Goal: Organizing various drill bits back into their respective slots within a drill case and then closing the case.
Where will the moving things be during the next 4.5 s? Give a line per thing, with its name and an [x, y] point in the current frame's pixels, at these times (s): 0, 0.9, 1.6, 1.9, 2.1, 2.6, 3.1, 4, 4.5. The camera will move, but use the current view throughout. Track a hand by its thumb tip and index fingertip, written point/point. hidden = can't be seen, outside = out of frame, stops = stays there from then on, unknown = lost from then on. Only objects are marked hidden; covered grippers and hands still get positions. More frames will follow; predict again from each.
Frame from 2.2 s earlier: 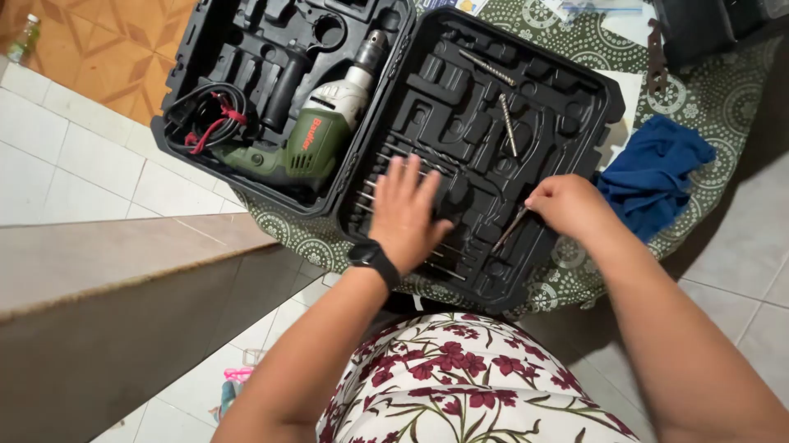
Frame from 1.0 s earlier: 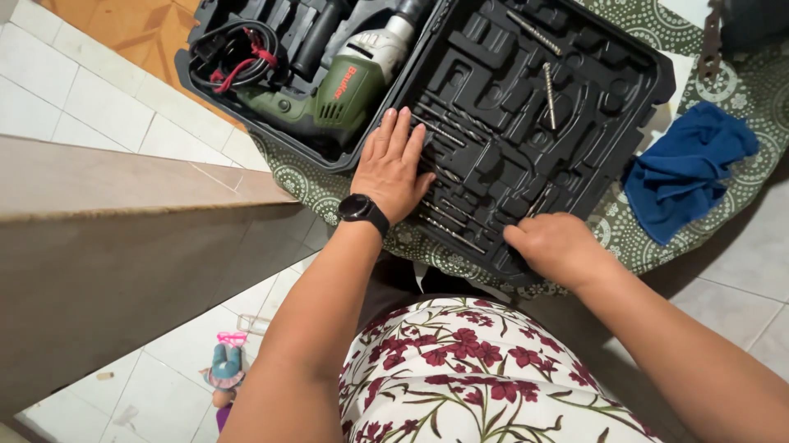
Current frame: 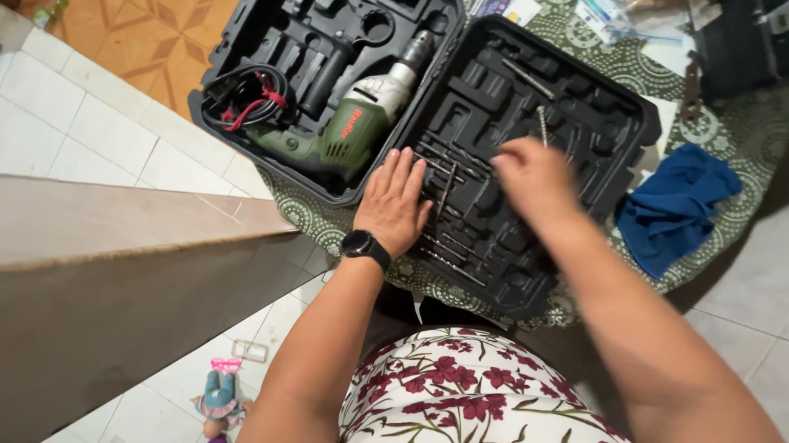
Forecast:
silver twist drill bit: [542, 128] [526, 239] [528, 234] [535, 237] [541, 240] [550, 243] [547, 245] [540, 243] [540, 243]
left hand: [428, 203]/[419, 159] [432, 211]/[417, 161] [431, 210]/[415, 159] [437, 212]/[421, 161] [493, 244]/[482, 175] [536, 274]/[519, 174] [532, 273]/[520, 174] [461, 219]/[442, 160] [452, 213]/[438, 159]
right hand: [499, 159]/[503, 150] [551, 222]/[547, 219] [519, 242]/[556, 223] [527, 241]/[556, 207] [560, 227]/[574, 214] [550, 227]/[570, 225] [548, 227]/[568, 229] [650, 85]/[657, 79] [544, 94]/[542, 90]

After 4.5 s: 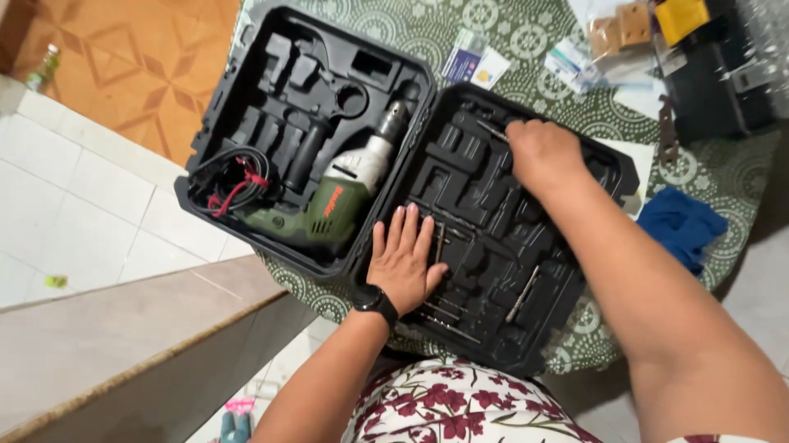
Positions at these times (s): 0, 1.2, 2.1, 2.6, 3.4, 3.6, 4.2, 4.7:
thin brown drill bit: [440, 245] [440, 245] [440, 245] [440, 245] [440, 245] [440, 245] [423, 236] [430, 241]
silver twist drill bit: [496, 132] [621, 238] [553, 180] [510, 204] [502, 217] [488, 213] stops
left hand: [443, 267]/[425, 217] [410, 260]/[416, 234] [411, 258]/[410, 237] [411, 259]/[410, 237] [409, 257]/[408, 237] [408, 259]/[408, 237] [409, 258]/[407, 234] [410, 258]/[406, 244]
right hand: [524, 146]/[521, 142] [631, 265]/[622, 237] [553, 207]/[562, 176] [516, 219]/[519, 199] [508, 210]/[527, 172] [527, 152]/[536, 138] [446, 190]/[468, 132] [474, 157]/[496, 119]

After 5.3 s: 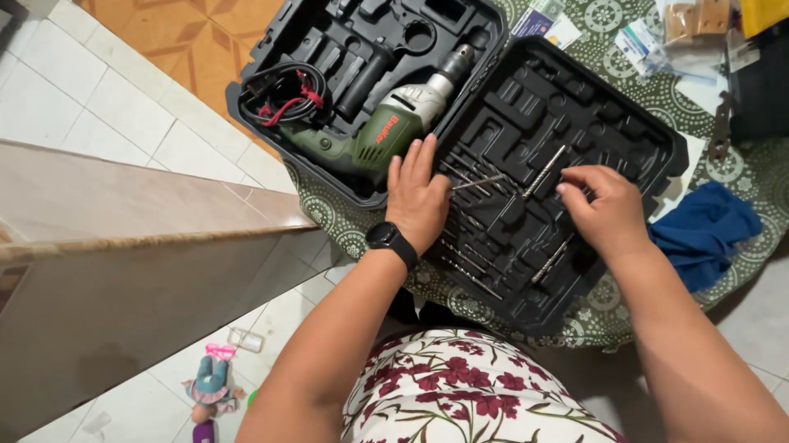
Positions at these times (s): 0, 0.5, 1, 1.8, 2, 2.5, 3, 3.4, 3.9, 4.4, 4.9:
thin brown drill bit: [477, 183] [469, 226] [458, 184] [475, 192] [479, 194] [489, 198] [495, 212] [495, 224] [501, 236] [502, 243] [500, 244]
left hand: [444, 191]/[440, 189] [434, 222]/[433, 194] [429, 216]/[416, 178] [431, 204]/[423, 161] [424, 200]/[416, 156] [387, 203]/[365, 167] [436, 219]/[410, 176] [428, 211]/[415, 176] stops
right hand: [562, 187]/[567, 173] [495, 237]/[499, 231] [476, 197]/[480, 195] [503, 200]/[506, 191] [468, 209]/[480, 201] [504, 220]/[510, 217] [512, 240]/[516, 240] [513, 247]/[518, 244] [523, 256]/[527, 254] [526, 261]/[533, 259] [525, 258]/[535, 253]

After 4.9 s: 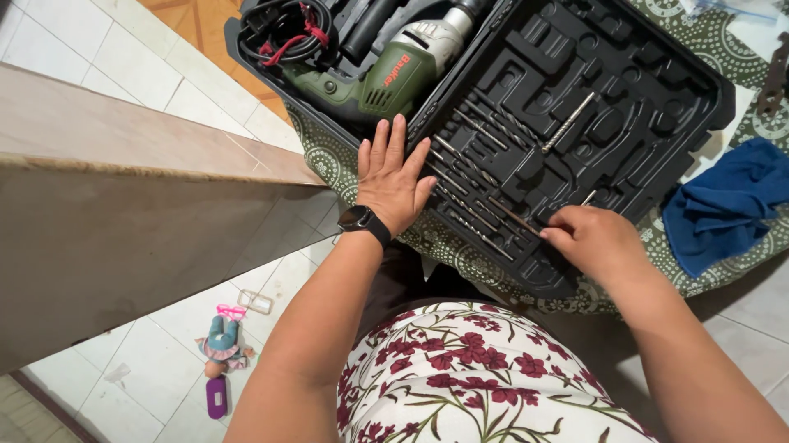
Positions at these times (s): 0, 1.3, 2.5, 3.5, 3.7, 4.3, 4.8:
thin brown drill bit: [517, 218] [524, 228] [520, 224] [510, 215] [518, 222] [500, 228] [439, 200]
left hand: [434, 181]/[425, 139] [503, 209]/[485, 135] [497, 205]/[481, 137] [438, 161]/[427, 116] [437, 161]/[424, 115] [362, 153]/[346, 120] [359, 164]/[338, 130]
right hand: [544, 234]/[554, 228] [548, 244]/[572, 246] [541, 241]/[564, 238] [523, 235]/[529, 230] [530, 243]/[537, 239] [514, 249]/[521, 245] [446, 211]/[455, 211]

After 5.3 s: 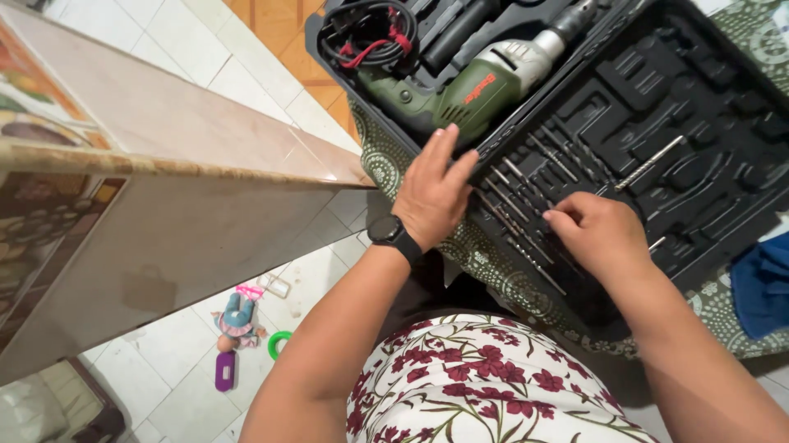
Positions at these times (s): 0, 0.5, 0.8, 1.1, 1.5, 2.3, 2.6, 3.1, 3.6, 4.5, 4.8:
left hand: [462, 187]/[473, 151] [498, 209]/[499, 192] [500, 217]/[491, 213] [506, 219]/[505, 216] [514, 195]/[510, 186] [494, 220]/[510, 181] [494, 221]/[508, 180] [493, 210]/[508, 176] [494, 199]/[508, 159] [484, 178]/[506, 141] [483, 178]/[506, 144]
right hand: [548, 217]/[558, 214] [549, 252]/[553, 246] [589, 262]/[589, 257] [588, 267]/[591, 261] [636, 272]/[656, 269] [630, 266]/[671, 261] [629, 264]/[666, 256] [538, 235]/[545, 221] [528, 246]/[546, 218] [573, 181]/[579, 178] [520, 193]/[527, 188]

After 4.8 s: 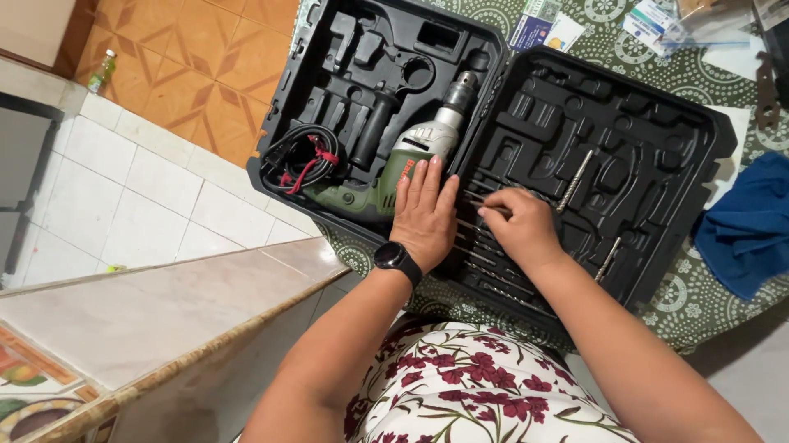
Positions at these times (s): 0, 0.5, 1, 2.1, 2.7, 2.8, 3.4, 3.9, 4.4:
silver twist drill bit: [574, 181] [574, 181] [574, 181] [574, 181] [574, 181] [574, 181] [582, 176] [553, 141] [501, 174]
left hand: [448, 209]/[452, 175] [452, 219]/[461, 202] [452, 222]/[458, 201] [447, 203]/[442, 164] [472, 221]/[477, 194] [462, 217]/[476, 196] [463, 211]/[471, 192] [459, 202]/[461, 187] [456, 200]/[460, 174]
right hand: [484, 208]/[488, 202] [500, 224]/[495, 215] [511, 223]/[529, 220] [533, 217]/[540, 211] [660, 178]/[669, 171] [635, 172]/[642, 154] [583, 159]/[590, 145] [575, 147]/[577, 147] [524, 184]/[527, 181]

